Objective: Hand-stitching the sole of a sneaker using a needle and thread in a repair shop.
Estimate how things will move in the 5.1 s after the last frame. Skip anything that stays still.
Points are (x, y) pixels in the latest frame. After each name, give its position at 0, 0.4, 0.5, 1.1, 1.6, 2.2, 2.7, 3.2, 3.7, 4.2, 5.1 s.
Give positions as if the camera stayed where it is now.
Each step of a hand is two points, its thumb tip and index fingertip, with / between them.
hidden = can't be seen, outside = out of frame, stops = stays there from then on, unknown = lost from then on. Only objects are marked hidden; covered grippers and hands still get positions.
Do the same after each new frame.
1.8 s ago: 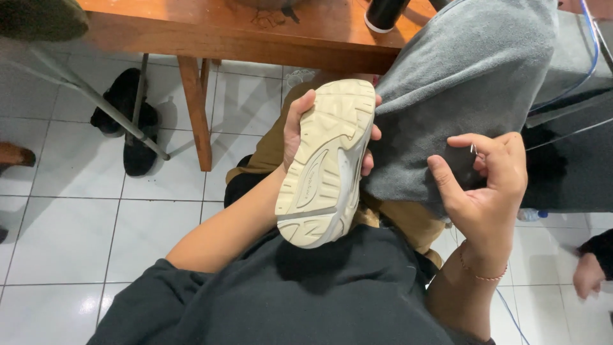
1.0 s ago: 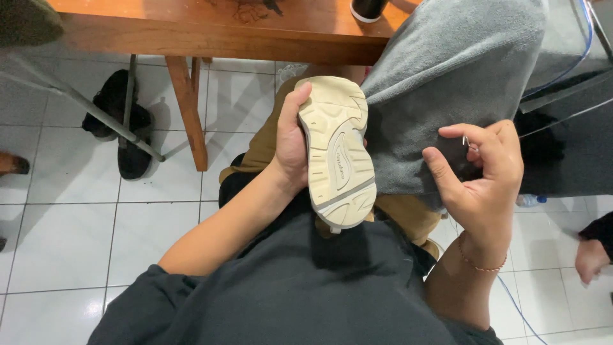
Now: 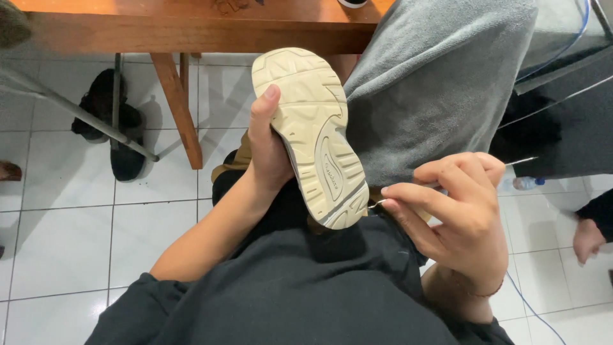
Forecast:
left hand: (272, 87)/(319, 76) (273, 86)/(316, 73) (274, 86)/(317, 74) (276, 87)/(320, 75) stops

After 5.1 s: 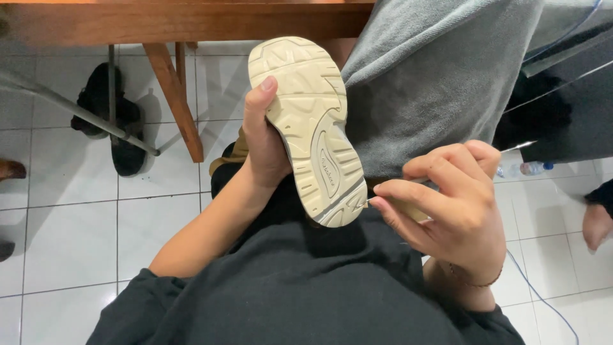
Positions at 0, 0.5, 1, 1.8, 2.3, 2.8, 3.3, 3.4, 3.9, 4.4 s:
thin metal pick with hooked ends: (444, 170) (445, 170) (446, 170) (465, 168) (464, 166) (456, 168) (448, 168) (445, 169) stops
right hand: (371, 193)/(383, 193) (370, 192)/(382, 192) (371, 191)/(381, 191) (383, 178)/(397, 186) (381, 178)/(397, 184) (379, 184)/(392, 188) (374, 184)/(386, 184) (371, 187)/(384, 187) (369, 189)/(381, 189) (367, 186)/(379, 187)

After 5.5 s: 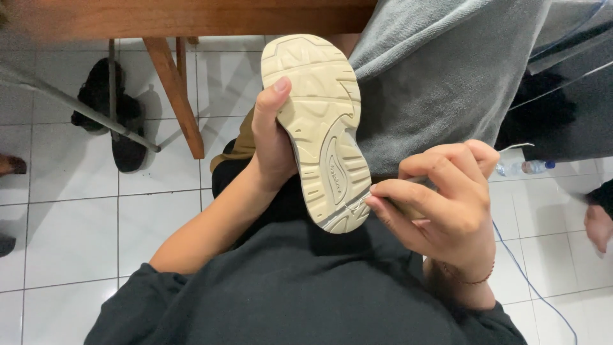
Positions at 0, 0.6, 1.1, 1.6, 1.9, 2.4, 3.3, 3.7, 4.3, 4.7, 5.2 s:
thin metal pick with hooked ends: (440, 172) (444, 169) (544, 141) (446, 171) (445, 170) (442, 170) (438, 169) (442, 168) (466, 161) (521, 133) (466, 165)
left hand: (284, 82)/(328, 72) (284, 79)/(328, 69) (288, 80)/(334, 72) (294, 80)/(334, 72) (295, 80)/(335, 73) (294, 79)/(335, 72) (297, 82)/(339, 83) (297, 81)/(337, 80) stops
right hand: (368, 193)/(378, 192) (372, 189)/(381, 189) (468, 124)/(478, 131) (376, 184)/(384, 189) (372, 182)/(380, 187) (371, 186)/(380, 189) (368, 184)/(378, 190) (371, 185)/(380, 189) (390, 171)/(400, 173) (457, 115)/(462, 122) (390, 178)/(400, 181)

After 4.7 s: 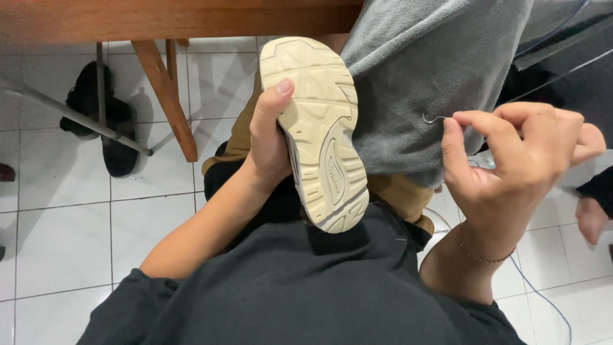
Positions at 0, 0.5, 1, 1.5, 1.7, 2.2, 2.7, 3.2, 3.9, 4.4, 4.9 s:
thin metal pick with hooked ends: (512, 129) (459, 162) (447, 163) (435, 168) (448, 163) (433, 166) (422, 173) (430, 174) (436, 171) (418, 174) (429, 173)
left hand: (286, 81)/(329, 75) (288, 81)/(332, 77) (290, 83)/(333, 81) (290, 85)/(332, 83) (288, 82)/(331, 83) (291, 85)/(333, 83) (290, 82)/(333, 80) (290, 83)/(333, 82) (289, 89)/(335, 83) stops
right hand: (449, 112)/(455, 119) (384, 176)/(394, 180) (374, 176)/(383, 183) (368, 183)/(378, 192) (376, 175)/(384, 185) (367, 184)/(376, 189) (358, 191)/(366, 192) (360, 190)/(370, 194) (367, 189)/(377, 192) (356, 197)/(366, 202) (364, 194)/(372, 199)

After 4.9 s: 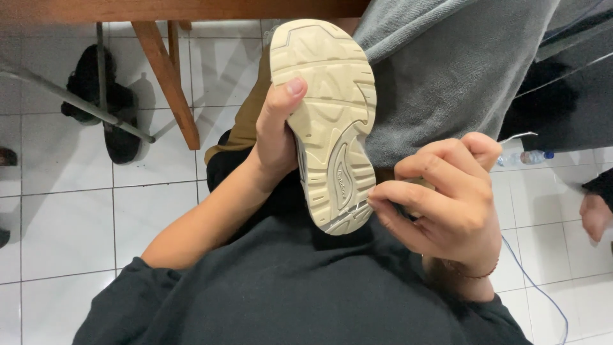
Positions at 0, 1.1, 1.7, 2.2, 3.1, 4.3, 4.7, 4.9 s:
thin metal pick with hooked ends: (440, 170) (438, 168) (550, 126) (486, 159) (431, 174) (436, 172) (501, 150) (554, 127)
right hand: (371, 189)/(378, 194) (369, 187)/(379, 194) (492, 105)/(493, 117) (403, 170)/(416, 177) (362, 195)/(376, 198) (368, 193)/(379, 197) (429, 141)/(440, 153) (499, 106)/(499, 117)

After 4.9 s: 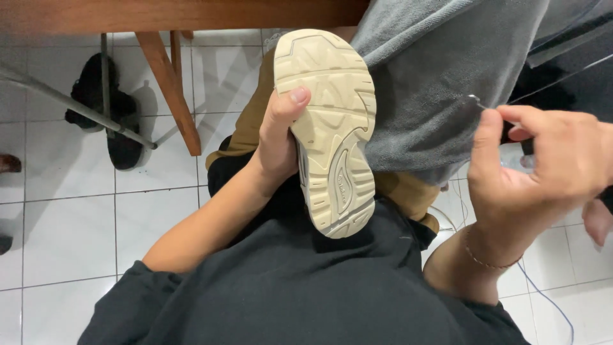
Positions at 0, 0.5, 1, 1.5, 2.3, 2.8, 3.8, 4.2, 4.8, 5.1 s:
thin metal pick with hooked ends: (546, 129) (442, 171) (429, 173) (437, 173) (436, 178) (446, 180) (447, 184) (454, 184) stops
right hand: (493, 110)/(493, 120) (372, 191)/(384, 197) (363, 198)/(374, 200) (369, 197)/(380, 201) (364, 196)/(375, 203) (368, 194)/(378, 201) (368, 196)/(380, 206) (369, 188)/(379, 203) (370, 186)/(383, 206) (371, 191)/(382, 205)

